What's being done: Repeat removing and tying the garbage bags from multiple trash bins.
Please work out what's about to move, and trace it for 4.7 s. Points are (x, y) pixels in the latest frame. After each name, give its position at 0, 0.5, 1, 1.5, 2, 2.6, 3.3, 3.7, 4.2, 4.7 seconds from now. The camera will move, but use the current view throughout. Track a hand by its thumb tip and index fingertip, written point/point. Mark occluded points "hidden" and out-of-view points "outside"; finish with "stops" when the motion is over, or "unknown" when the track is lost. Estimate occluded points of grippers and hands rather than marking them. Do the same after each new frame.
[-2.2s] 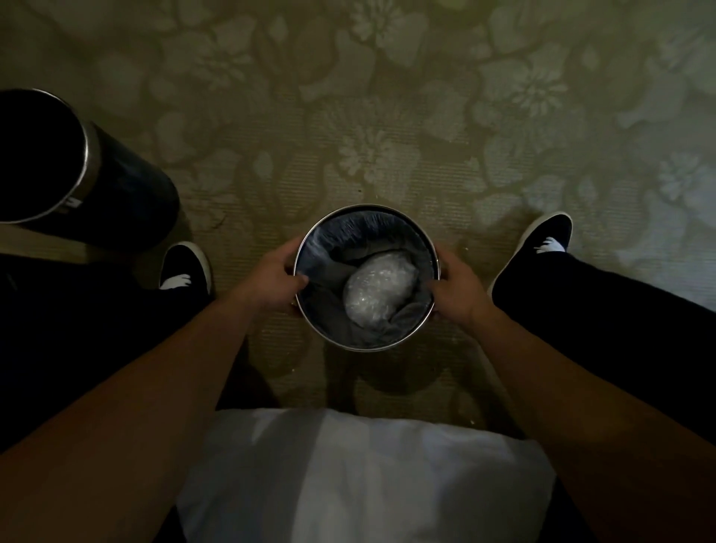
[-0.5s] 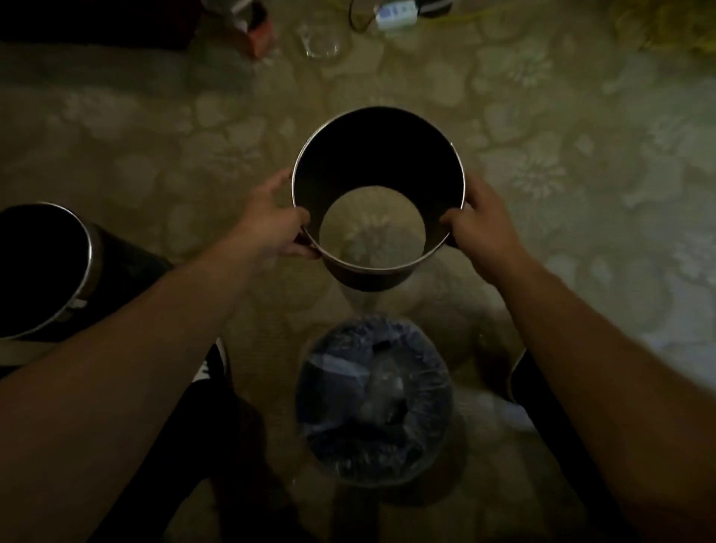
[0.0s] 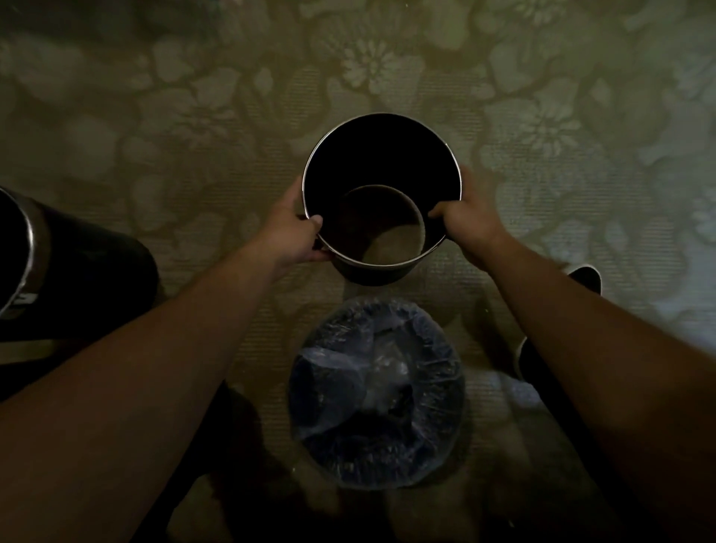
black bin outer shell with silver rim: (381, 198) (379, 220) stops
translucent white garbage bag: (378, 392) (378, 392) (384, 403) (401, 485) outside hidden hidden hidden hidden hidden
left hand: (319, 225)/(315, 178) (309, 299)/(311, 328) (310, 425)/(291, 417) (102, 466)/(127, 476) unknown
right hand: (432, 221)/(436, 174) (446, 297)/(427, 327) (458, 409)/(485, 425) (630, 481)/(652, 529) unknown

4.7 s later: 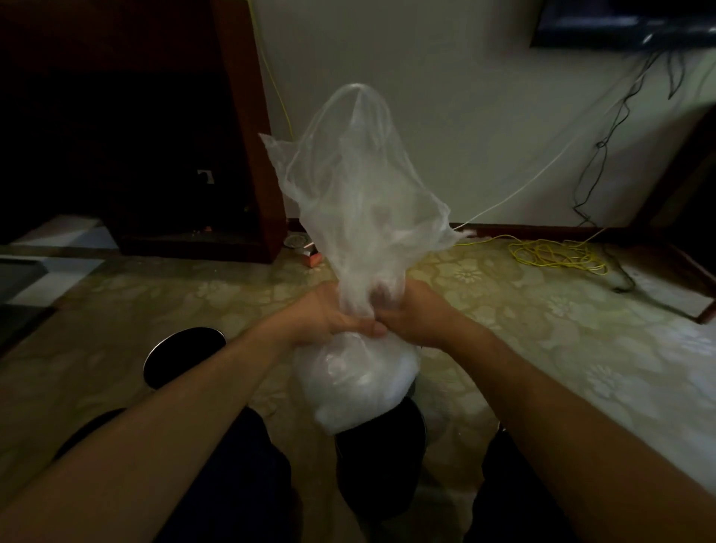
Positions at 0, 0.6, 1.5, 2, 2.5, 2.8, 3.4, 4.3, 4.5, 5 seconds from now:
translucent white garbage bag: (360, 302) (340, 371) (342, 407) (290, 397) (335, 418) (329, 432) (331, 416) (340, 432) (334, 451) (312, 404)
left hand: (383, 331)/(384, 304) (359, 358)/(367, 347) (402, 427)/(386, 424) (346, 364)/(349, 368) (359, 369)/(357, 386) (370, 382)/(358, 391) (360, 379)/(362, 363) (377, 386)/(365, 387) (382, 407)/(359, 405) (366, 359)/(353, 347)
right hand: (360, 307)/(361, 299) (378, 371)/(354, 308) (381, 353)/(392, 348) (395, 389)/(396, 377) (424, 320)/(390, 300) (392, 348)/(411, 331) (446, 340)/(404, 357) (440, 335)/(393, 345) (425, 365)/(396, 322) (437, 364)/(446, 361)

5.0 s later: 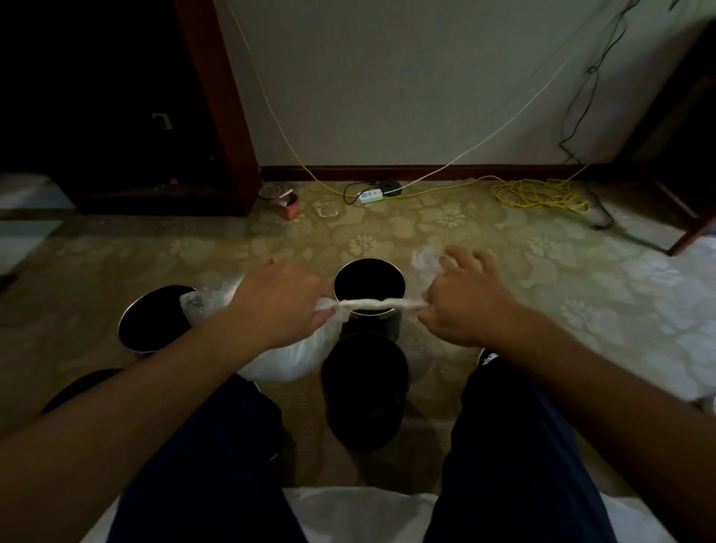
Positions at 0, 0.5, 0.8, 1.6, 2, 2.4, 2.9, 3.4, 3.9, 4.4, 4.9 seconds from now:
translucent white garbage bag: (289, 353) (271, 346) (315, 378) (338, 419) (312, 406) (313, 407) (314, 355) (332, 409) (331, 403) (346, 387) (343, 419)
left hand: (342, 304)/(329, 293) (326, 295)/(297, 299) (345, 325)/(364, 312) (343, 374)/(348, 309) (260, 353)/(267, 338) (294, 353)/(270, 358) (291, 318)/(322, 313) (320, 353)/(334, 345) (341, 354)/(343, 333) (343, 348)/(343, 337) (353, 337)/(358, 332)
right hand: (417, 304)/(426, 301) (408, 333)/(388, 317) (420, 271)/(388, 266) (348, 288)/(351, 325) (296, 309)/(308, 341) (294, 303)/(299, 344) (314, 308)/(315, 325) (328, 347)/(328, 356) (341, 344)/(327, 347) (356, 330)/(348, 340) (364, 324)/(365, 341)

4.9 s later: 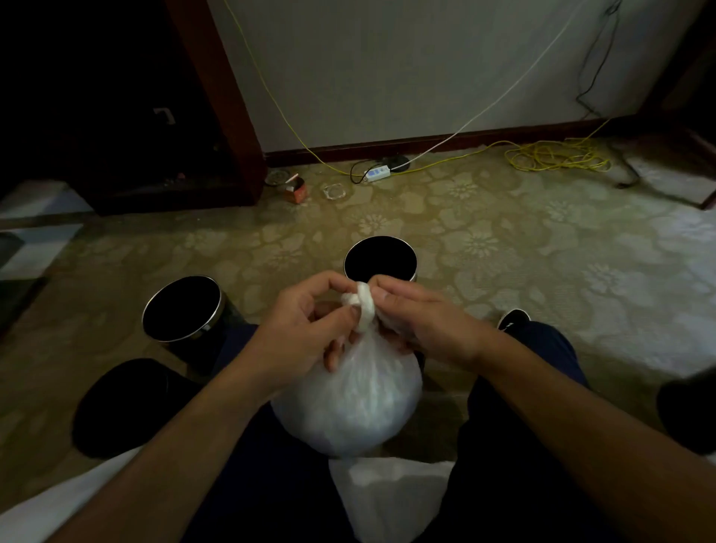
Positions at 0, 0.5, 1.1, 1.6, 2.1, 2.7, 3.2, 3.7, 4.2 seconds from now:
translucent white garbage bag: (351, 390) (405, 353) (395, 351) (408, 333) (402, 359) (391, 291) (470, 195) (485, 163) (247, 56)
left hand: (357, 310)/(361, 304) (357, 293)/(355, 321) (374, 293)/(364, 314) (388, 290)/(381, 282) (397, 303)/(405, 276) (358, 305)/(361, 304) (294, 269)/(293, 272) (261, 166)/(263, 174) (164, 200)/(163, 209)
right hand: (366, 295)/(369, 312) (373, 282)/(382, 300) (392, 277)/(400, 292) (419, 276)/(421, 278) (404, 294)/(407, 279) (400, 268)/(403, 269) (489, 182)/(495, 175) (493, 152)/(505, 147) (267, 50)/(267, 33)

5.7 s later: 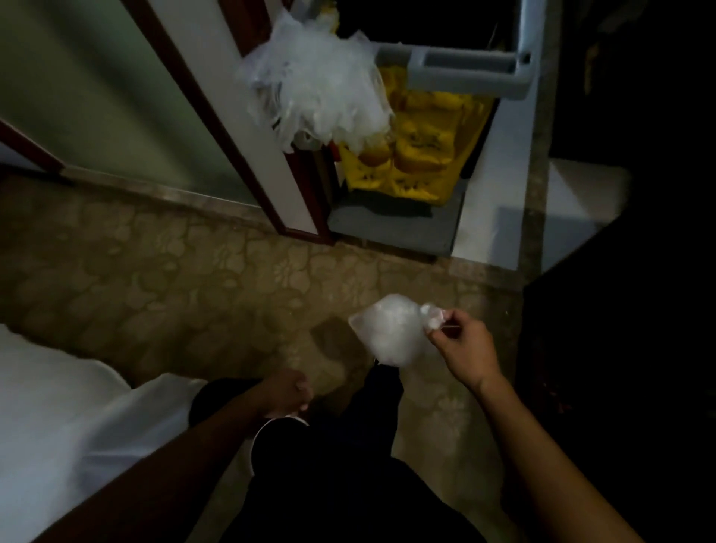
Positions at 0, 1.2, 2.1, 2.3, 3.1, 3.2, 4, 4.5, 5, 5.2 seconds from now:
translucent white garbage bag: (393, 329) outside hidden hidden hidden hidden hidden hidden hidden hidden
left hand: (310, 399)/(302, 405) (370, 158)/(365, 167) (357, 307)/(363, 311) (399, 389)/(407, 389) outside outside outside outside outside outside
right hand: (427, 328)/(430, 318) outside (297, 163)/(295, 161) (310, 290)/(307, 290) (274, 490)/(276, 494) (265, 521)/(267, 526) outside outside outside outside

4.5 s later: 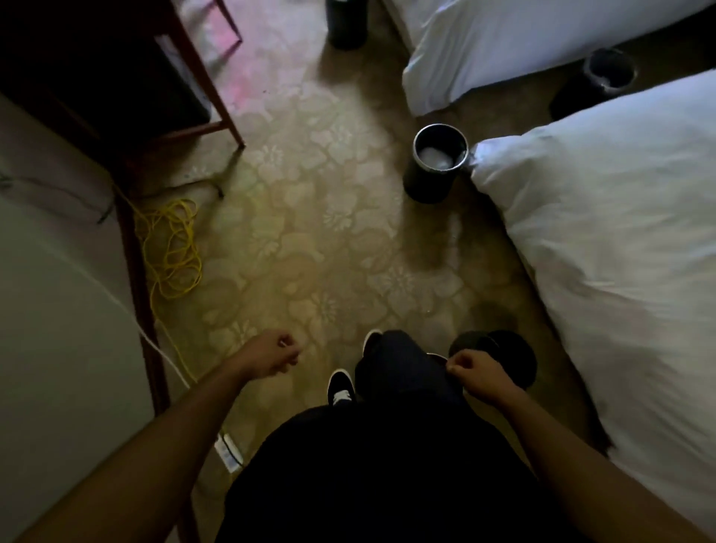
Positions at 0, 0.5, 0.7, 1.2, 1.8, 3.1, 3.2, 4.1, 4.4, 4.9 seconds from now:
left hand: (298, 347)/(294, 355) (368, 206)/(365, 213) (369, 176)/(368, 180) (402, 105)/(399, 110) outside outside outside outside (654, 37)/(655, 40) (656, 47)/(653, 51)
right hand: (450, 371)/(448, 375) (504, 261)/(505, 269) (508, 165)/(506, 168) (537, 72)/(535, 77) (597, 79)/(595, 81) outside outside outside (684, 25)/(683, 28) (691, 38)/(689, 40)

